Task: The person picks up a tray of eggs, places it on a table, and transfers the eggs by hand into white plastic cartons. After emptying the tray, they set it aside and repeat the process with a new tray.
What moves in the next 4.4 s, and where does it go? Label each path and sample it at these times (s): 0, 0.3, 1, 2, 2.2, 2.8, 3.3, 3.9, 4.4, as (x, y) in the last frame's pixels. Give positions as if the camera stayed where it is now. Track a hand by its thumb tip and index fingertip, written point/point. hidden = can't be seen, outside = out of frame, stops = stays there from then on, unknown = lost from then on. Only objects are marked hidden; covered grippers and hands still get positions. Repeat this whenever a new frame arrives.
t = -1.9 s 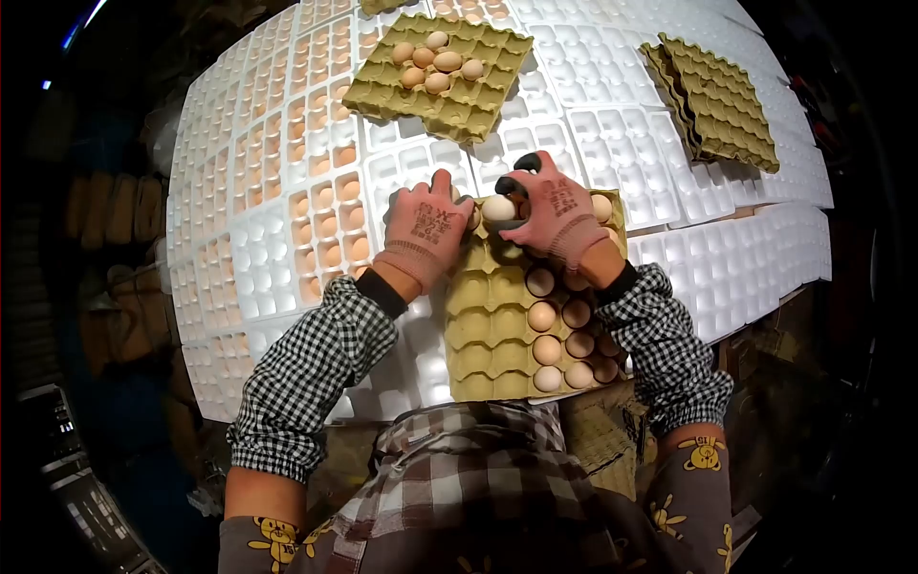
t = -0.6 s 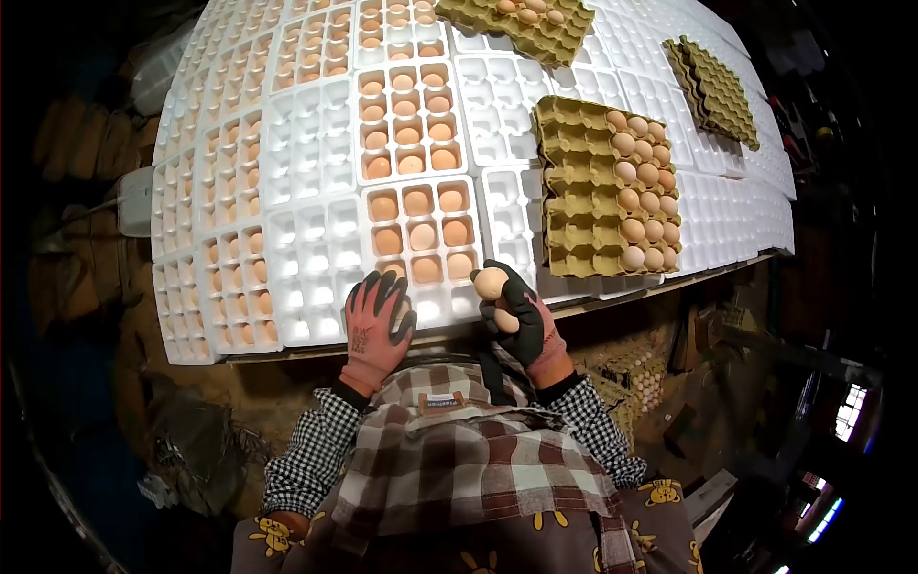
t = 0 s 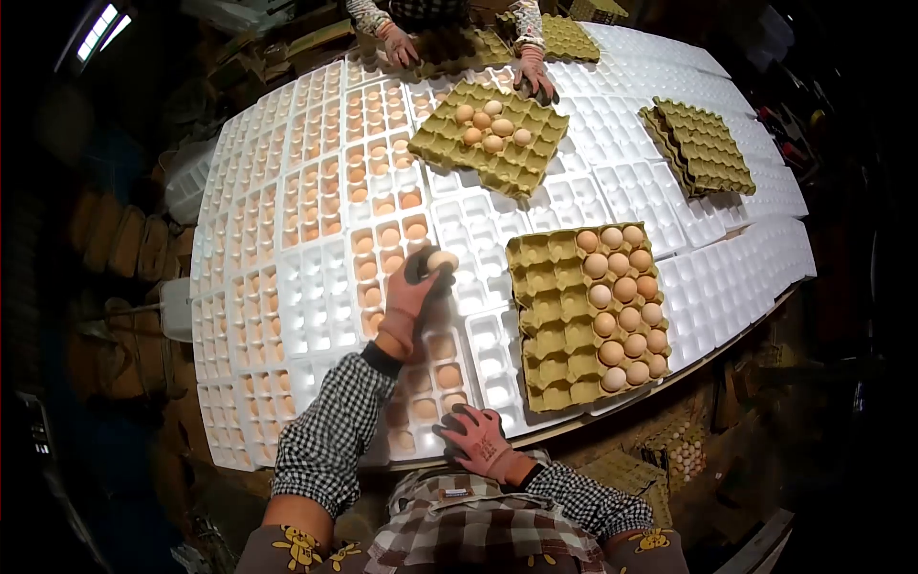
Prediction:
pale egg: (442, 263) (487, 156) stops
handful of three eggs: (620, 367) (620, 367) (597, 358) (606, 359) (604, 368) (537, 452) (367, 453) (361, 437) hidden
handful of eggs: hidden hidden (672, 358) (670, 340) (679, 306) (660, 300) (490, 440) (363, 383) (332, 369)
left hand: (440, 270)/(433, 250) (478, 153)/(476, 152) (615, 378)/(610, 343) (597, 337)/(618, 340) (593, 347)/(622, 345) (531, 445)/(541, 436) (385, 464)/(366, 445) (373, 446)/(355, 425) (377, 446)/(361, 428)
right hand: (456, 455)/(443, 429) (517, 450)/(513, 411) (688, 360)/(681, 342) (681, 339)/(674, 323) (674, 327)/(673, 296) (660, 332)/(658, 297) (480, 459)/(481, 423) (354, 397)/(346, 372) (325, 390)/(317, 366)

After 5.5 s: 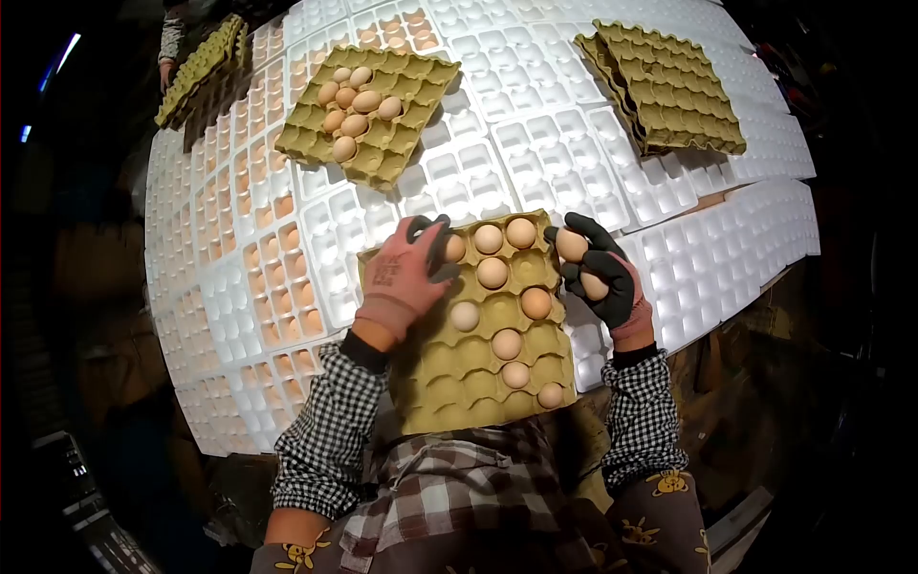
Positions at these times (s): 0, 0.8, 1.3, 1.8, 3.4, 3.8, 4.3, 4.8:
handful of eggs: (448, 251) (396, 382) (263, 446) (251, 429) hidden hidden (270, 429) hidden
handful of eggs: (581, 263) (529, 304) (293, 440) (243, 402) hidden hidden (253, 396) hidden
pair of eggs: (511, 359) (511, 359) (511, 359) hidden (495, 359) (448, 368) (247, 379) (248, 344)
handful of eggs: hidden hidden hidden hidden (585, 345) (485, 241) (287, 392) (226, 353)
left hand: (441, 271)/(436, 233) (383, 392)/(398, 367) (274, 446)/(259, 436) (263, 426)/(246, 414) (510, 391)/(518, 364) (447, 412)/(442, 377) (239, 391)/(227, 384) (234, 358)/(216, 344)
right hand: (579, 252)/(563, 226) (549, 296)/(492, 286) (292, 455)/(277, 431) (235, 414)/(226, 397) (581, 345)/(563, 309) (500, 261)/(489, 220) (316, 386)/(310, 361) (253, 362)/(235, 345)

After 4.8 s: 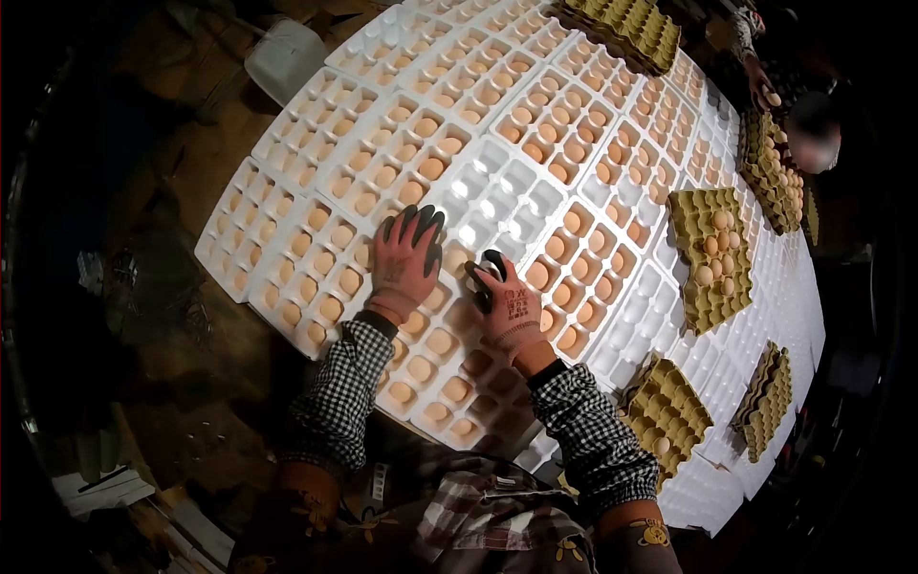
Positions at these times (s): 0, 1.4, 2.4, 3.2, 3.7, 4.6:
green cardboard egg tray: (663, 419) (645, 449) (766, 457) (790, 426) (766, 400) (788, 436)
cardboard tray full of eggs: hidden hidden (643, 435) (643, 435) (643, 435) (611, 417)
handful of eggs: (470, 268) (605, 318) hidden hidden hidden hidden
whitish egg: (661, 446) (717, 377) (719, 295) stops
left hand: (434, 260)/(435, 222) (594, 465)/(599, 437) (748, 474)/(765, 443) (783, 411)/(789, 389) (756, 393)/(756, 368) (604, 417)/(588, 396)
right hand: (475, 303)/(474, 265) (724, 396)/(727, 378) (747, 495)/(758, 486) (807, 418)/(814, 407) (771, 407)/(768, 402) (668, 477)/(664, 463)

